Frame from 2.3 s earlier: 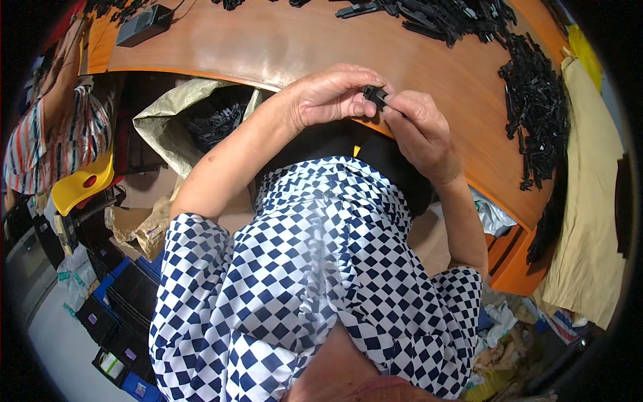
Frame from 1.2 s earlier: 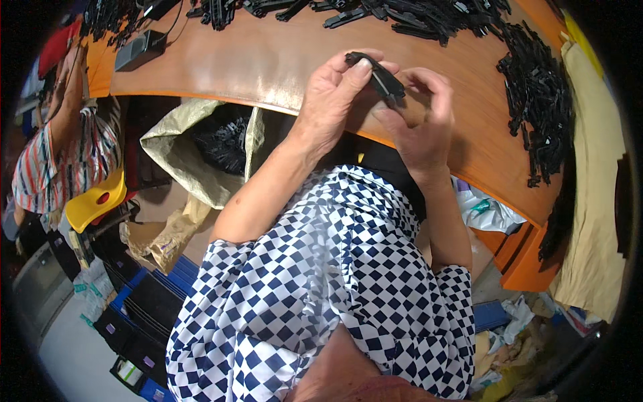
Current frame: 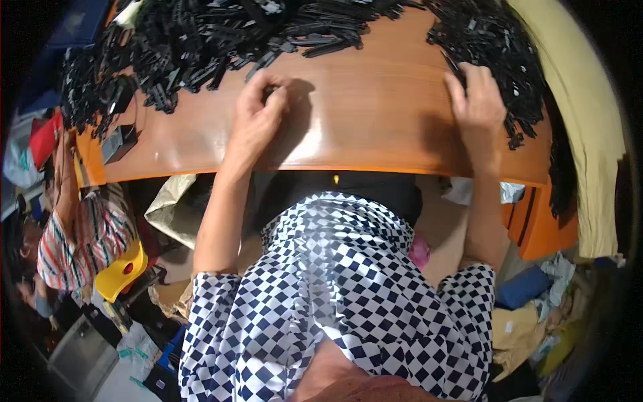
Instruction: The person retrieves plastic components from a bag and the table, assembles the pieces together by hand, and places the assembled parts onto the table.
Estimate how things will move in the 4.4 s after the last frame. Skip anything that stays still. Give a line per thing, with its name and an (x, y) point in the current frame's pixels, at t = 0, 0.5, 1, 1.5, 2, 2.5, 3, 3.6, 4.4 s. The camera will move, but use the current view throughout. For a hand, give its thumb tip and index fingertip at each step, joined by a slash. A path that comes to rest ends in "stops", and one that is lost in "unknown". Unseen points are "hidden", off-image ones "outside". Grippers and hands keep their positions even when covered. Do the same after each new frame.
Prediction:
black plastic clip assembly: (268, 92) (285, 102) (301, 113) hidden hidden hidden hidden hidden hidden
black plastic clip body: hidden (330, 52) (313, 69) (290, 88) (289, 96) (299, 101) (308, 108) hidden hidden
thin black plastic lever: hidden (439, 56) (339, 69) (306, 93) (304, 99) (307, 107) (312, 112) hidden hidden
left hand: (284, 89)/(287, 84) (319, 56)/(318, 46) (313, 76)/(313, 67) (300, 94)/(300, 87) (305, 97)/(302, 81) (294, 100)/(300, 86) (300, 103)/(314, 96) (283, 33)/(293, 23) (308, 46)/(301, 47)
right hand: (442, 79)/(452, 70) (438, 57)/(438, 44) (350, 68)/(350, 60) (310, 94)/(305, 92) (311, 101)/(313, 97) (305, 118)/(322, 97) (311, 121)/(321, 103) (460, 83)/(464, 79) (384, 63)/(386, 57)

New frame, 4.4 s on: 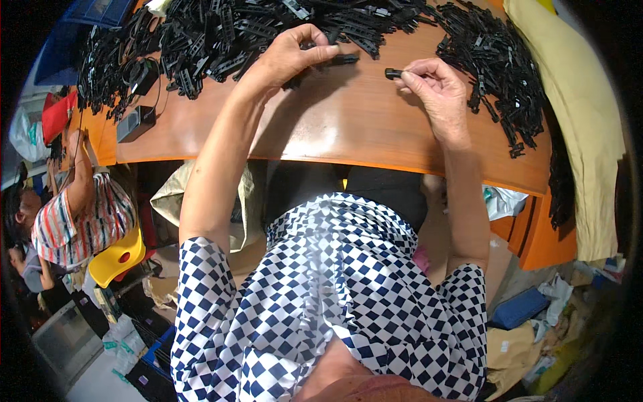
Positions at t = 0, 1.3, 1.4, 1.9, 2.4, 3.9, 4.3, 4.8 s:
black plastic clip body: hidden (319, 121) (312, 121) (302, 136) hidden hidden hidden hidden
black plastic clip body: (327, 58) (331, 81) (325, 83) (317, 106) hidden hidden hidden hidden
thin black plastic lever: (400, 74) (338, 92) (332, 96) (321, 112) hidden hidden hidden hidden
black plastic clip body: hidden (338, 59) (338, 59) (338, 59) (338, 59) (325, 93) (312, 94) (306, 93)
thin black plastic lever: hidden hidden hidden hidden hidden (360, 99) (337, 99) (329, 101)
left hand: (335, 50)/(328, 50) (326, 83)/(329, 67) (317, 86)/(321, 69) (306, 110)/(313, 89) (209, 168)/(206, 158) (331, 102)/(338, 87) (308, 104)/(310, 78) (322, 97)/(317, 81)
right hand: (406, 73)/(408, 68) (347, 102)/(363, 82) (337, 112)/(355, 83) (319, 123)/(332, 111) (368, 126)/(379, 111) (361, 104)/(351, 90) (339, 106)/(335, 95) (333, 108)/(327, 100)

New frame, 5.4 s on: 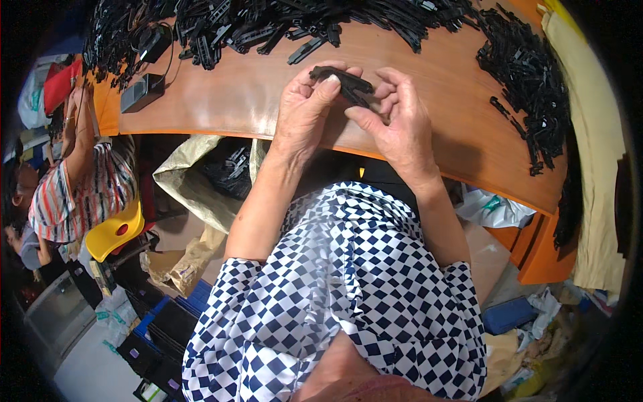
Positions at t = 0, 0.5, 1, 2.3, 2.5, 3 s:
black plastic clip body: (343, 78) (358, 97) (367, 101) hidden hidden hidden
thin black plastic lever: (352, 95) (359, 102) (367, 106) hidden hidden hidden
black plastic clip body: hidden hidden hidden (344, 65) (336, 57) (327, 50)
thin black plastic lever: hidden hidden hidden (390, 89) (359, 77) (351, 74)
left hand: (335, 80)/(344, 66) (344, 98)/(355, 81) (348, 93)/(364, 79) (339, 81)/(334, 56) (342, 88)/(335, 61) (331, 71)/(323, 46)
right hand: (351, 106)/(382, 77) (351, 112)/(369, 105) (359, 112)/(375, 102) (394, 92)/(387, 85) (364, 77)/(358, 69) (359, 72)/(354, 62)

